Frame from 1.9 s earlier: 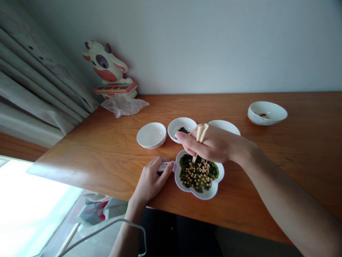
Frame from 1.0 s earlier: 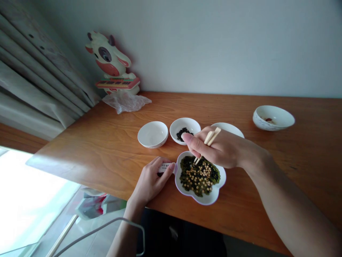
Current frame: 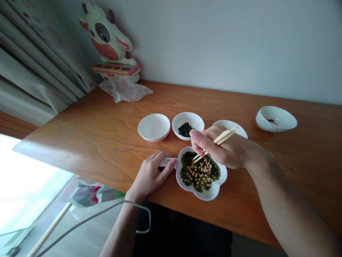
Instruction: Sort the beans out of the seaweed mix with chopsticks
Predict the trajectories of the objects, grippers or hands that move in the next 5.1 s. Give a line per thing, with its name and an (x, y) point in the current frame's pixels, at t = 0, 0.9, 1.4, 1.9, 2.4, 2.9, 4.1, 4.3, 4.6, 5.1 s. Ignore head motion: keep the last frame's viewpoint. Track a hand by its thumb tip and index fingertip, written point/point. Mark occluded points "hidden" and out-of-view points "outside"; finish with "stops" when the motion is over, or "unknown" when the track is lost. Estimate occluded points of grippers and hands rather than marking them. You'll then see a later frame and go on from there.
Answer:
pair of wooden chopsticks: (216, 143) (214, 145) (214, 145) (213, 146) (212, 147) (211, 148) (211, 146) (213, 145) (255, 130) (281, 117)
right hand: (190, 138)/(207, 158) (189, 139)/(205, 157) (190, 138)/(204, 157) (187, 140)/(204, 159) (185, 143)/(204, 159) (186, 143)/(206, 158) (185, 139)/(202, 157) (187, 137)/(203, 158) (237, 108)/(236, 142) (293, 84)/(267, 120)

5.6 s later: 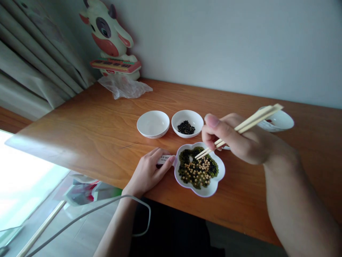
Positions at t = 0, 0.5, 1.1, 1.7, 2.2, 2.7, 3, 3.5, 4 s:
pair of wooden chopsticks: (237, 131) (215, 140) (214, 139) (215, 139) (213, 140) (214, 139) (272, 118) (305, 113) (239, 135)
right hand: (208, 120)/(216, 151) (188, 136)/(204, 157) (188, 135)/(203, 155) (189, 133)/(205, 155) (188, 134)/(204, 154) (187, 133)/(203, 155) (244, 99)/(239, 138) (293, 81)/(271, 125) (211, 126)/(222, 148)

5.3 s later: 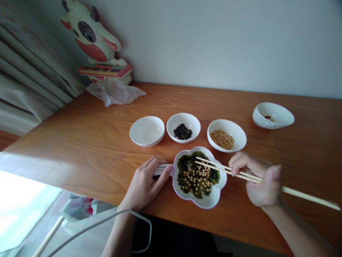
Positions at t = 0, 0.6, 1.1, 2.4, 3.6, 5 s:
pair of wooden chopsticks: (256, 180) (254, 179) (253, 180) (243, 176) (251, 103) (217, 117)
right hand: (278, 169)/(237, 180) (271, 166)/(235, 180) (269, 167)/(235, 180) (261, 166)/(228, 176) (245, 71)/(219, 120) (198, 101)/(204, 133)

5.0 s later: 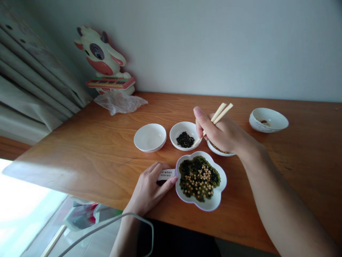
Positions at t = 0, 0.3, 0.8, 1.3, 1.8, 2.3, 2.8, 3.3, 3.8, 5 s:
pair of wooden chopsticks: (212, 124) (214, 125) (244, 124) (211, 143) (207, 144) (207, 143) (205, 145) (205, 145) (209, 142) (250, 139)
left hand: (176, 178)/(172, 173) (180, 186)/(172, 173) (177, 178)/(171, 166) (176, 175)/(172, 171) stops
right hand: (195, 111)/(202, 138) (195, 114)/(202, 139) (215, 106)/(216, 143) (187, 140)/(205, 159) (184, 142)/(204, 157) (184, 139)/(203, 157) (181, 142)/(201, 157) (181, 142)/(201, 158) (183, 139)/(200, 158) (221, 149)/(232, 146)

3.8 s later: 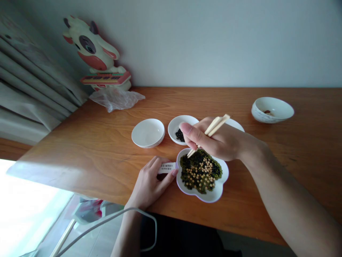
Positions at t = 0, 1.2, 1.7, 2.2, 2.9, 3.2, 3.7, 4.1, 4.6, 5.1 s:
pair of wooden chopsticks: (208, 134) (253, 129) (248, 127) (234, 130) (214, 134) (209, 139) (209, 140) (214, 141) (217, 141) (217, 148)
right hand: (179, 131)/(199, 151) (221, 141)/(233, 138) (218, 131)/(226, 138) unknown

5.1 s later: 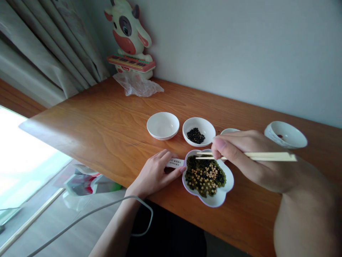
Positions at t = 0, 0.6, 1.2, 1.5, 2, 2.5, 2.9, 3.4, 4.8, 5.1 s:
pair of wooden chopsticks: (243, 156) (239, 158) (251, 165) (247, 164) (244, 162) (247, 162) (244, 162) stops
right hand: (215, 144)/(224, 163) (211, 149)/(228, 164) (224, 156)/(229, 170) (222, 154)/(227, 169) (222, 151)/(227, 168) (227, 149)/(229, 168) (224, 151)/(227, 167) stops

